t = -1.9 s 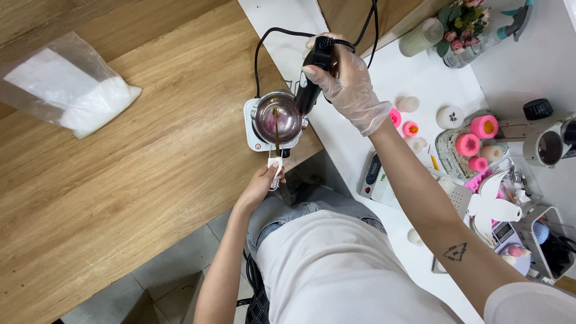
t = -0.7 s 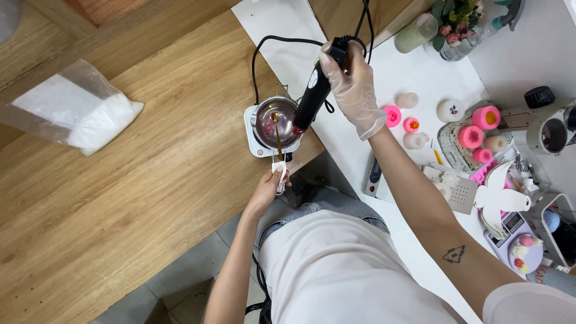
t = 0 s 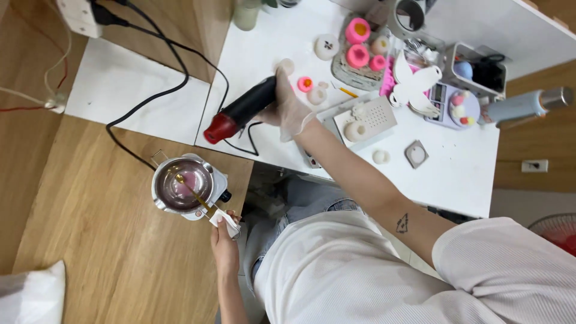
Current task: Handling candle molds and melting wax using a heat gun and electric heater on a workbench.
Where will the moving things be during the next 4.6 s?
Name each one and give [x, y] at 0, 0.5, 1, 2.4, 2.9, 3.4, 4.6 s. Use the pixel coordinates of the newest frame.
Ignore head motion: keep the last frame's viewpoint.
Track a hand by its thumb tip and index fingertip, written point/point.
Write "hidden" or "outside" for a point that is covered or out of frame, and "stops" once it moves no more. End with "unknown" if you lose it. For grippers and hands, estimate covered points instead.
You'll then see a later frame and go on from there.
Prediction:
black heat gun with red nozzle: [247, 106] [436, 78] [483, 75] [454, 89] [442, 95] stops
steel melting pot with wire handle: [184, 184] [188, 184] [196, 186] stops
folded white tissue: [226, 222] [226, 222] [312, 167] [331, 125] [339, 143] stops
left hand: [222, 218]/[231, 212] [221, 219]/[226, 213] [318, 166]/[308, 162] [348, 121]/[337, 122] [354, 138]/[344, 142] [358, 139]/[346, 143] [339, 140]/[342, 142]
right hand: [284, 63]/[265, 83] [502, 20]/[446, 53] [548, 39]/[487, 66] [507, 71]/[455, 80] [495, 77]/[442, 84] [494, 80]/[443, 85] [477, 91]/[438, 83]

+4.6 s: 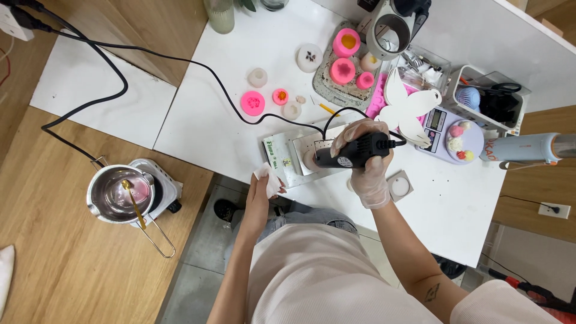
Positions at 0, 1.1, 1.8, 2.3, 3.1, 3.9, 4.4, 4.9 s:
black heat gun with red nozzle: [353, 153] [348, 149] [348, 151] [348, 153] [219, 142] [203, 98] [209, 99] [206, 101]
folded white tissue: [267, 178] [261, 188] [260, 187] [255, 190] [153, 267] [159, 254] [156, 251] [141, 259]
left hand: [264, 174]/[275, 174] [252, 186]/[267, 174] [250, 185]/[264, 172] [243, 188]/[259, 177] [138, 272]/[147, 262] [141, 262]/[157, 245] [138, 257]/[156, 241] [125, 260]/[127, 250]
right hand: [380, 161]/[357, 135] [361, 164]/[354, 134] [364, 163]/[359, 134] [363, 167]/[357, 139] [172, 208]/[165, 181] [165, 149]/[161, 134] [165, 147]/[165, 129] [157, 146]/[156, 122]

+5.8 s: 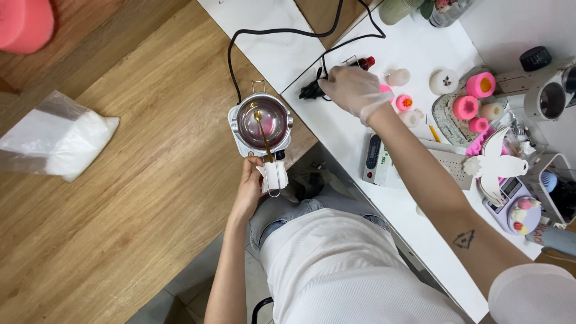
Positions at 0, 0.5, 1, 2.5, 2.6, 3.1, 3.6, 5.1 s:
steel melting pot with wire handle: [262, 121] [263, 113] [279, 113] [462, 169] [462, 170] [463, 173] stops
long gold spoon: [264, 136] [264, 129] [281, 123] [483, 170] [483, 170] [486, 176] stops
folded white tissue: [274, 176] [274, 171] [273, 165] [422, 211] [423, 212] [423, 211] [425, 212] [421, 210]
left hand: [260, 170]/[263, 164] [270, 164]/[283, 165] [277, 162]/[280, 174] [431, 214]/[414, 215] [432, 214]/[414, 214] [431, 214]/[413, 216] [430, 213]/[417, 216] [423, 211]/[413, 211]
right hand: [321, 82]/[337, 86] [274, 140]/[290, 137] [288, 141]/[291, 144] [521, 199]/[522, 192] [520, 200]/[521, 192] [523, 204]/[524, 198] stops

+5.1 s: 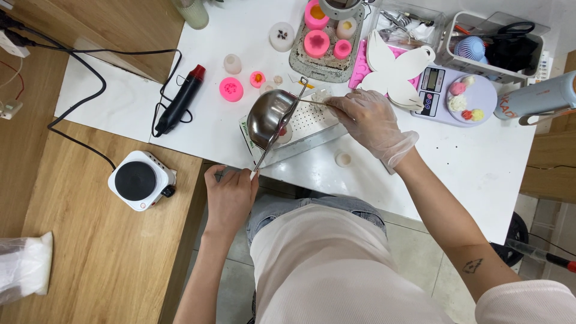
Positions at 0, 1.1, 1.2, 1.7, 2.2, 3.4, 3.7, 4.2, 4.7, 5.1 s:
long gold spoon: [311, 102] [310, 107] [308, 107] [304, 120] [310, 108] [309, 111] [308, 121] [312, 111] [303, 122] [307, 125]
right hand: [332, 111]/[331, 103] [336, 119]/[324, 104] [337, 119]/[323, 104] [335, 125]/[322, 113] [340, 117]/[329, 105] [341, 120]/[327, 106] [345, 130]/[329, 115] [346, 123]/[329, 110] [332, 127]/[318, 116] [347, 130]/[329, 117]

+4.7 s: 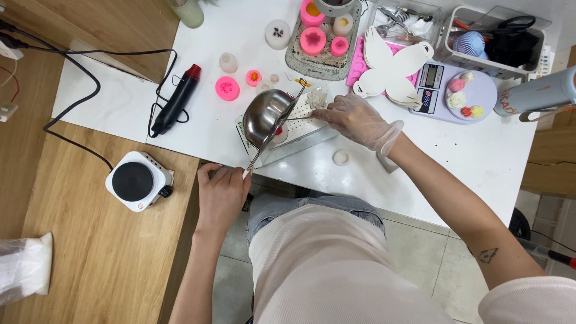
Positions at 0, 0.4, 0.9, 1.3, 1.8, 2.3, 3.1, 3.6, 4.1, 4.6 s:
steel melting pot with wire handle: [267, 118] [267, 118] [268, 117] [269, 118] [271, 118] [271, 118] [274, 120] [273, 120] [267, 118] [232, 116]
long gold spoon: [298, 119] [302, 121] [302, 121] [306, 115] [310, 119] [308, 120] [307, 124] [311, 111] [313, 127] [308, 123]
folded white tissue: [246, 174] [245, 175] [246, 174] [247, 175] [248, 175] [247, 175] [250, 175] [250, 176] [246, 176] [234, 180]
left hand: [247, 174]/[239, 176] [245, 176]/[239, 177] [245, 176]/[239, 175] [246, 178]/[240, 176] [248, 177]/[241, 177] [248, 176]/[242, 178] [251, 175]/[244, 177] [249, 177]/[243, 177] [250, 174]/[243, 179] [243, 171]/[247, 187]
right hand: [328, 123]/[313, 112] [342, 126]/[323, 113] [337, 127]/[323, 114] [343, 125]/[328, 112] [346, 130]/[331, 117] [341, 128]/[330, 118] [343, 128]/[330, 118] [342, 125]/[326, 110] [346, 136]/[337, 126] [333, 148]/[325, 142]

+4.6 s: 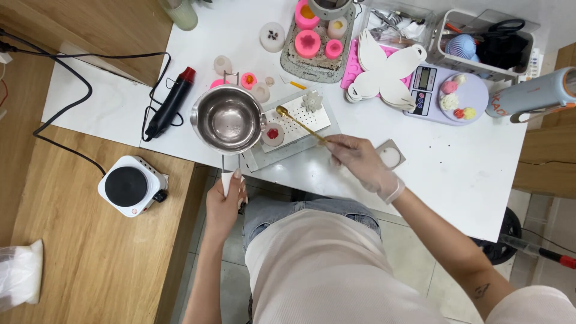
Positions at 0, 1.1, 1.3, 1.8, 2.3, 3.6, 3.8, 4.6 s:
steel melting pot with wire handle: [228, 119] outside outside outside outside outside outside [38, 190]
long gold spoon: [303, 126] [96, 130] [63, 143] [57, 150] [63, 162] [70, 179] [96, 178] [103, 175]
folded white tissue: [229, 183] [97, 214] [83, 219] [68, 228] [60, 241] [90, 234] [113, 228] [141, 223]
left hand: [239, 174]/[243, 190] [97, 205]/[112, 220] [82, 211]/[98, 222] [66, 220]/[84, 230] [61, 233]/[76, 242] [90, 226]/[104, 235] [114, 221]/[128, 231] [135, 215]/[153, 218]
right hand: [328, 150]/[321, 145] [94, 166]/[94, 156] [57, 171]/[54, 156] [48, 172]/[40, 158] [49, 178]/[40, 165] [50, 197]/[56, 188] [72, 182]/[85, 176] [242, 103]/[252, 74]

